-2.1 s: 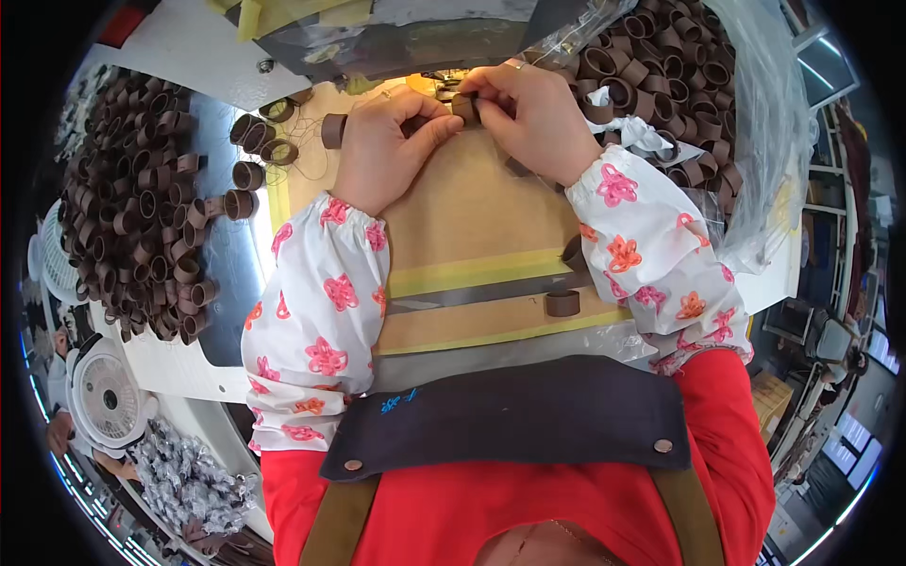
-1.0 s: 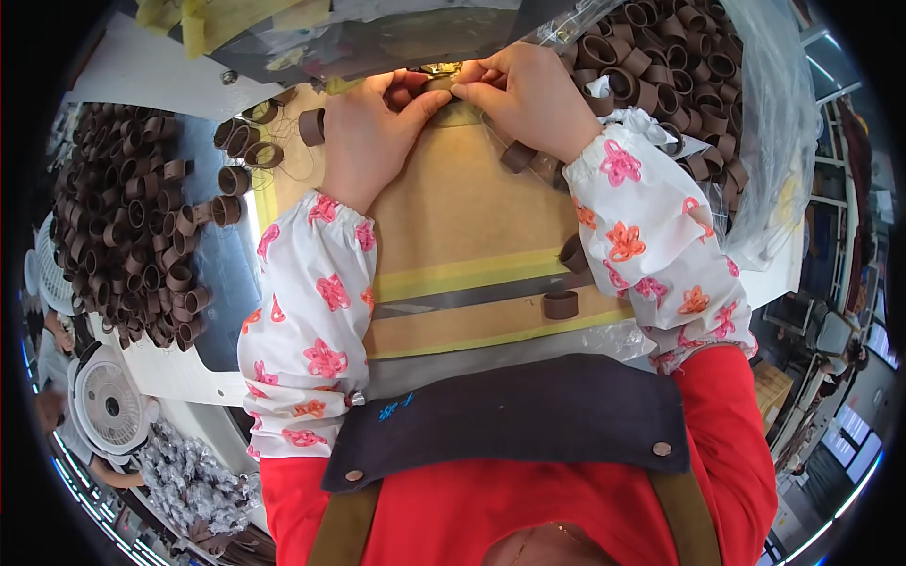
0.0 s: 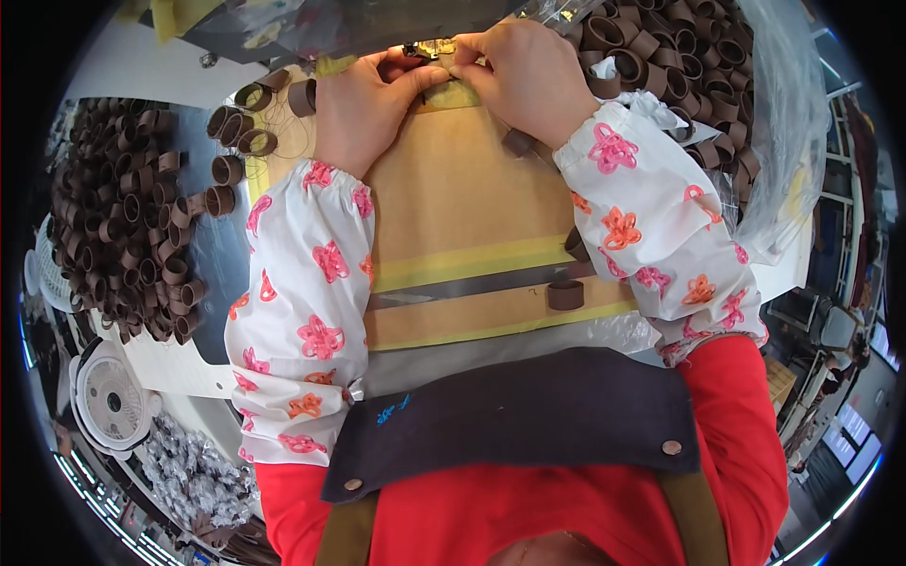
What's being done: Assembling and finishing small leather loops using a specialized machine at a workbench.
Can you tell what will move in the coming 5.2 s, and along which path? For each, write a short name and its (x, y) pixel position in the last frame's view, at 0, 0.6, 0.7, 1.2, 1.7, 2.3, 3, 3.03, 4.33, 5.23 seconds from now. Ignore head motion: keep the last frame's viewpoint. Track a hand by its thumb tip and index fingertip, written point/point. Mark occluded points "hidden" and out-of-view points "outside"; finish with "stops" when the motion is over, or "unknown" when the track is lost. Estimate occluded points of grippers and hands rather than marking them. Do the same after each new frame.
brown leather loop: (437, 67) (438, 66) (438, 68) (436, 104) (440, 157) (440, 74) (435, 67) (435, 67) (435, 62) hidden
brown leather loop: (518, 141) (518, 141) (518, 141) (518, 141) (518, 141) (518, 141) (518, 141) (518, 141) (518, 141) (454, 78)
left hand: (441, 76)/(410, 75) (437, 71)/(406, 70) (440, 73)/(409, 71) (451, 123)/(418, 115) (432, 91)/(431, 93) (430, 91)/(419, 76) (431, 73)/(413, 70) (431, 73)/(413, 70) (428, 76)/(405, 73) (413, 82)/(398, 57)
right hand: (467, 65)/(472, 60) (459, 66)/(469, 60) (461, 67)/(470, 63) (470, 99)/(478, 90) (446, 151)/(427, 146) (466, 80)/(464, 64) (463, 68)/(473, 65) (463, 69)/(474, 65) (460, 68)/(465, 54) (456, 96)/(453, 67)

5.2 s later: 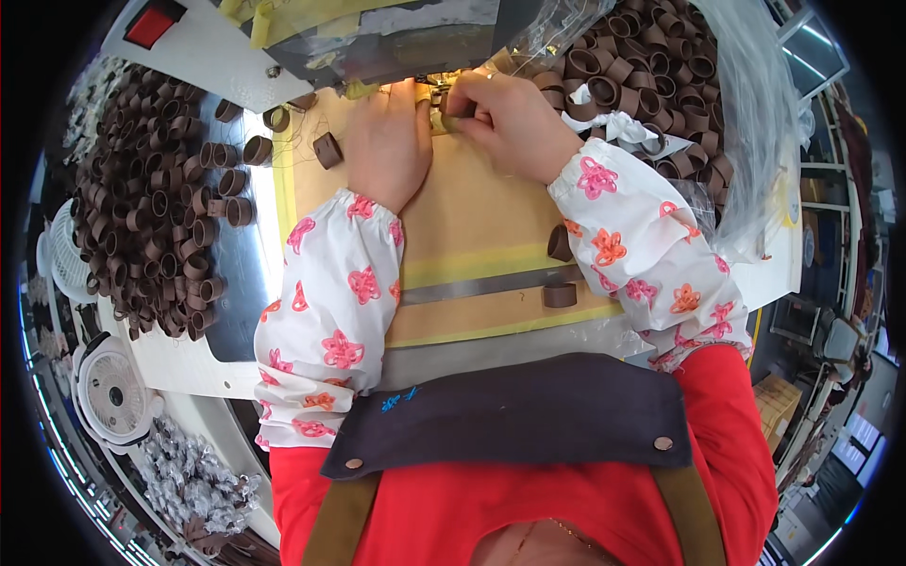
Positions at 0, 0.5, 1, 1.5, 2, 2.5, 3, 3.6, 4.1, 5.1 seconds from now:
brown leather loop: (459, 106) (457, 107) (444, 100) (445, 98) (447, 97) (443, 100) (446, 141) (446, 127) (447, 115) (445, 100)
brown leather loop: (327, 150) (327, 150) (327, 150) (327, 150) (327, 150) (327, 150) (327, 150) (349, 132) (301, 168) (301, 168)
left hand: (423, 110)/(411, 87) (440, 124)/(431, 101) (443, 108)/(423, 99) (442, 102)/(424, 97) (439, 103)/(420, 98) (439, 104)/(422, 98) (444, 145)/(421, 135) (448, 111)/(452, 113) (442, 126)/(433, 110) (438, 104)/(420, 99)
right hand: (460, 122)/(457, 96) (466, 120)/(467, 98) (464, 101)/(466, 93) (460, 98)/(466, 92) (462, 96)/(478, 93) (459, 98)/(471, 91) (465, 135)/(473, 125) (460, 170)/(452, 164) (467, 121)/(462, 110) (468, 99)/(471, 93)

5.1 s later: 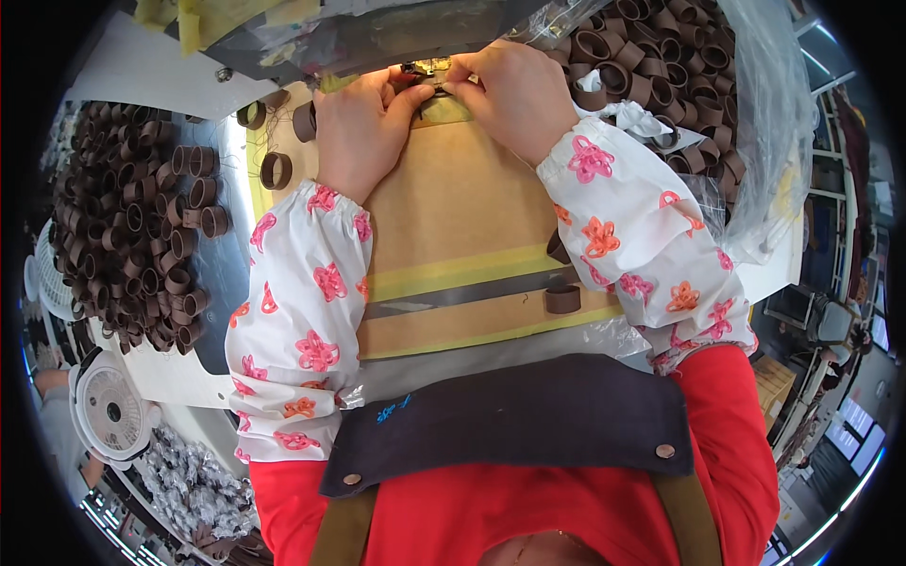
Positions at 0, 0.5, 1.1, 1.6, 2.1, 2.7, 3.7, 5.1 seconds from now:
brown leather loop: (433, 85) (430, 85) (424, 100) (345, 137) hidden hidden hidden hidden
brown leather loop: (562, 299) (562, 299) (562, 299) (510, 195) (457, 105) (437, 94) (434, 82) (437, 130)
left hand: (426, 89)/(406, 85) (421, 87)/(407, 85) (416, 110)/(392, 112) (316, 129)/(304, 116) (415, 100)/(399, 86) (430, 111)/(409, 94) (433, 87)/(410, 83) (446, 144)/(413, 133)
right hand: (458, 84)/(462, 76) (451, 83)/(457, 77) (453, 97)/(461, 77) (555, 298)/(535, 285) (458, 98)/(453, 85) (462, 101)/(455, 84) (457, 85)/(469, 80) (455, 123)/(467, 104)

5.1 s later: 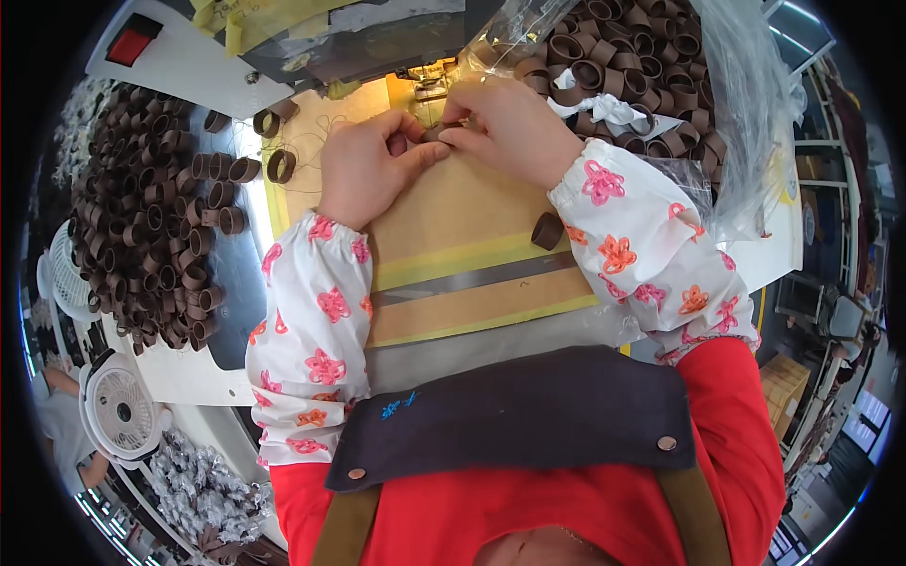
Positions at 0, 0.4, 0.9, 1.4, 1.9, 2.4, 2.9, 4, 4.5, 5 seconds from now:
brown leather loop: (433, 136) (430, 124) (427, 109) (427, 93) (432, 95) (428, 97) (428, 94) (316, 121) stops
brown leather loop: (546, 231) (546, 231) (546, 231) (546, 231) (546, 231) (546, 231) (546, 231) (519, 236) (443, 111) (435, 126)
left hand: (442, 149)/(413, 140) (430, 111)/(428, 113) (420, 126)/(414, 111) (424, 101)/(407, 101) (425, 97)/(407, 95) (418, 99)/(401, 99) (418, 110)/(393, 116) (401, 108)/(393, 93) (438, 131)/(421, 112) (419, 130)/(418, 128)
right hand: (449, 129)/(459, 111) (440, 148)/(438, 140) (446, 118)/(440, 106) (447, 91)/(450, 84) (453, 90)/(454, 84) (443, 94)/(447, 87) (449, 101)/(452, 87) (542, 238)/(510, 221) (451, 120)/(452, 94) (459, 132)/(447, 106)

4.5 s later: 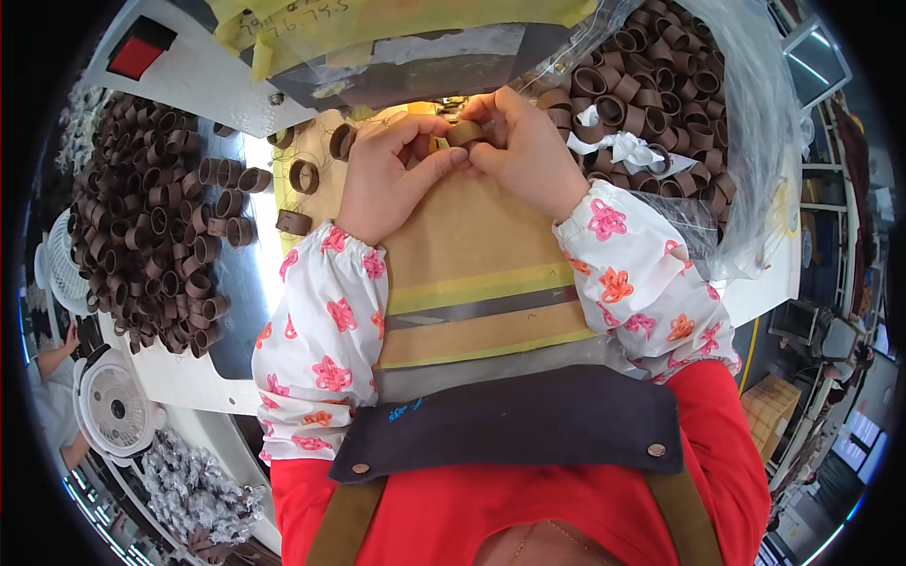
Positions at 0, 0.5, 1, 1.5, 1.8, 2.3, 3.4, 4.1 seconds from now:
brown leather loop: (464, 134) (456, 150) (451, 130) (450, 115) (450, 112) (445, 116) (439, 155) (467, 149)
left hand: (458, 155)/(441, 133) (438, 153)/(437, 149) (449, 141)/(433, 128) (446, 121)/(428, 111) (446, 120)/(427, 113) (443, 119)/(422, 114) (456, 173)/(435, 169) (430, 150)/(428, 138)
right hand: (471, 144)/(473, 117) (479, 158)/(468, 130) (473, 138)/(472, 123) (466, 113)/(474, 109) (467, 114)/(473, 108) (463, 113)/(469, 107) (462, 152)/(469, 139) (471, 170)/(461, 158)

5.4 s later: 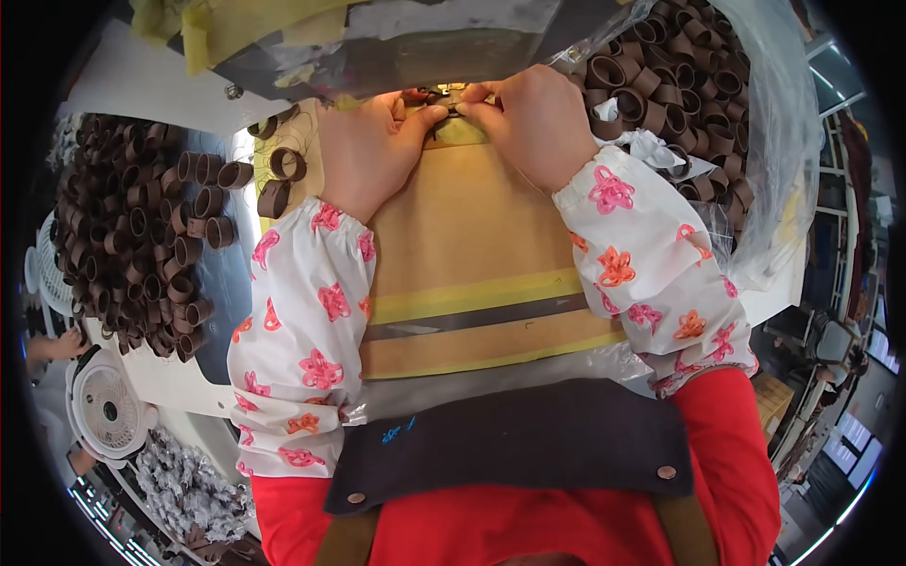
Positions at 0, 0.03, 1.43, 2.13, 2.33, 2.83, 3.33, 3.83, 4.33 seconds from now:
brown leather loop: (449, 106) (450, 104) (325, 132) stops
brown leather loop: hidden hidden (673, 81) (577, 84) (463, 133) (450, 116) (447, 103) (447, 100) (439, 103)
left hand: (436, 110)/(408, 122) (441, 108)/(411, 121) (270, 183)/(264, 174) (424, 110)/(414, 105) (440, 132)/(433, 123) (438, 129)/(423, 117) (445, 113)/(419, 102) (446, 108)/(419, 102) (436, 107)/(415, 108)
right hand: (474, 106)/(483, 103) (474, 105)/(483, 102) (671, 89)/(667, 66) (592, 78)/(581, 64) (482, 121)/(460, 117) (469, 133)/(470, 110) (471, 106)/(470, 98) (465, 101)/(474, 94) (455, 103)/(461, 93)

